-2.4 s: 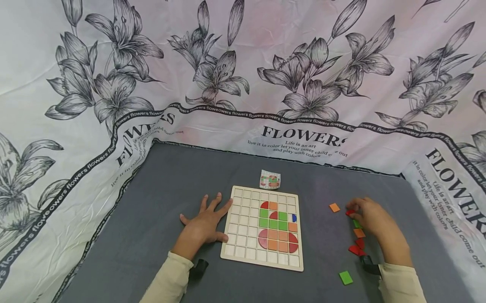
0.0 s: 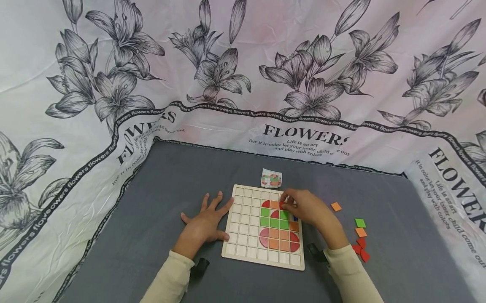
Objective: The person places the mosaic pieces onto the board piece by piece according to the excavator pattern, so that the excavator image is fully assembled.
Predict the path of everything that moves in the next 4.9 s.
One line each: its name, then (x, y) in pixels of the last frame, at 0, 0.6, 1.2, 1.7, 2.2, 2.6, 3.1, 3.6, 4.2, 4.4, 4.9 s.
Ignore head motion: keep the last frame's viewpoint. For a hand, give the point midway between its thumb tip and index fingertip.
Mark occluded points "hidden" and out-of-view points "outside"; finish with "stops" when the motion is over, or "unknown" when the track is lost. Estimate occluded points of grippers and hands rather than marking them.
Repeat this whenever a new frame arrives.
orange square tile: (336, 206) (336, 206) (336, 206) (336, 206) (336, 207) (335, 206) (329, 207) (314, 203) (272, 206) (262, 208) (255, 210)
right hand: (284, 204) (284, 205) (286, 206) (307, 204) (341, 205) (340, 205) (329, 207) (318, 204) (277, 207) (266, 208) (259, 212)

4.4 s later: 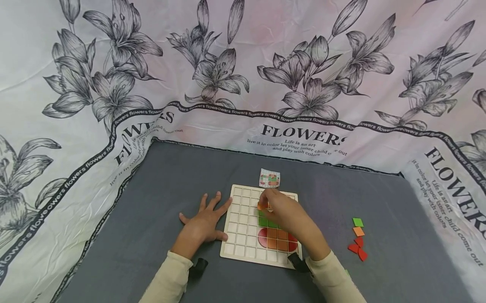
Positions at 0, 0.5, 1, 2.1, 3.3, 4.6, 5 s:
green square tile: (358, 222) (358, 222) (358, 222) (358, 222) (357, 222) (280, 194) (256, 200)
right hand: (265, 208) (258, 212) (257, 213) (292, 199) (359, 224) (283, 196) (259, 202)

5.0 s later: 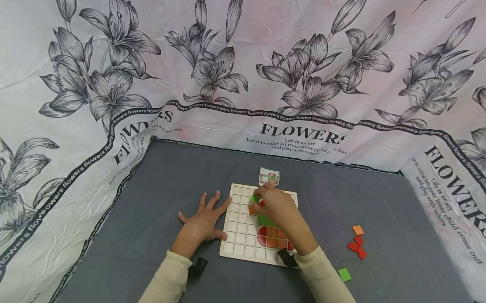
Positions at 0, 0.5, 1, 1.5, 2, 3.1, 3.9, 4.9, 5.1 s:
green square tile: (255, 199) (244, 207) stops
red quarter-circle tile: (358, 241) (358, 241) (358, 241) (358, 241) (358, 241) hidden (359, 238) (290, 204) (273, 202)
right hand: (259, 200) (247, 207) (248, 207) (247, 208) (247, 210) (325, 210) (357, 239) (294, 206) (277, 203)

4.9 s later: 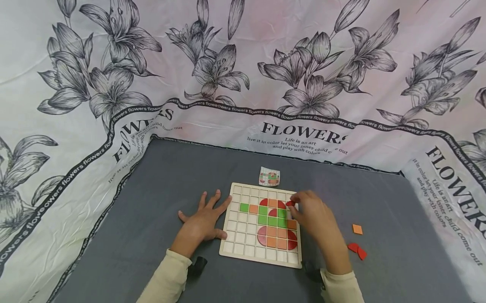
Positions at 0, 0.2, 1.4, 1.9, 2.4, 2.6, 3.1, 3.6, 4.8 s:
red quarter-circle tile: (291, 204) (274, 201) (233, 207) stops
green square tile: (345, 275) (345, 275) (345, 275) (345, 275) (345, 275) (345, 275) (345, 275) (345, 275) (334, 264)
right hand: (294, 205) (278, 203) (236, 207) (237, 207) (238, 207) (238, 206) (247, 203) (295, 212) (337, 267)

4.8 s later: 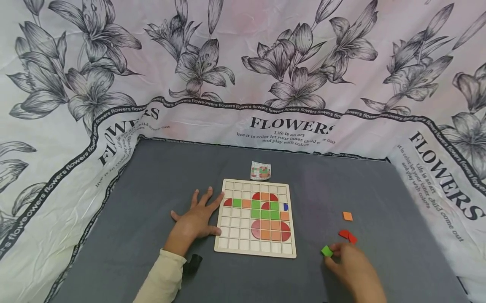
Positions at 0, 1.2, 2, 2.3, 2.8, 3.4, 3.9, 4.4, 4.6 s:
green square tile: (327, 251) (240, 216) (227, 212) stops
right hand: (330, 253) (246, 217) (233, 211) (232, 211) (232, 211) (231, 209) (241, 206) (279, 200) (297, 201)

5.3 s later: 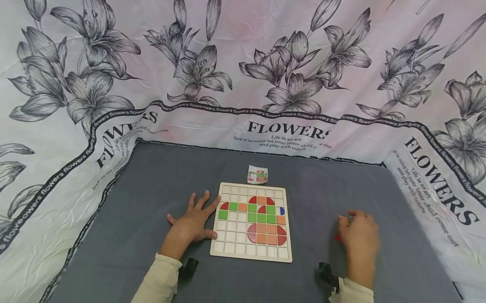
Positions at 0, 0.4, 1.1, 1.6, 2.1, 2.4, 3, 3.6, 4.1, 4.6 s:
orange square tile: (342, 220) (342, 220) (311, 214) (275, 213) (230, 221) (223, 224) stops
right hand: (347, 214) (343, 217) (314, 215) (277, 211) (235, 220) (229, 222) (226, 223) (228, 222) (278, 216) (334, 231)

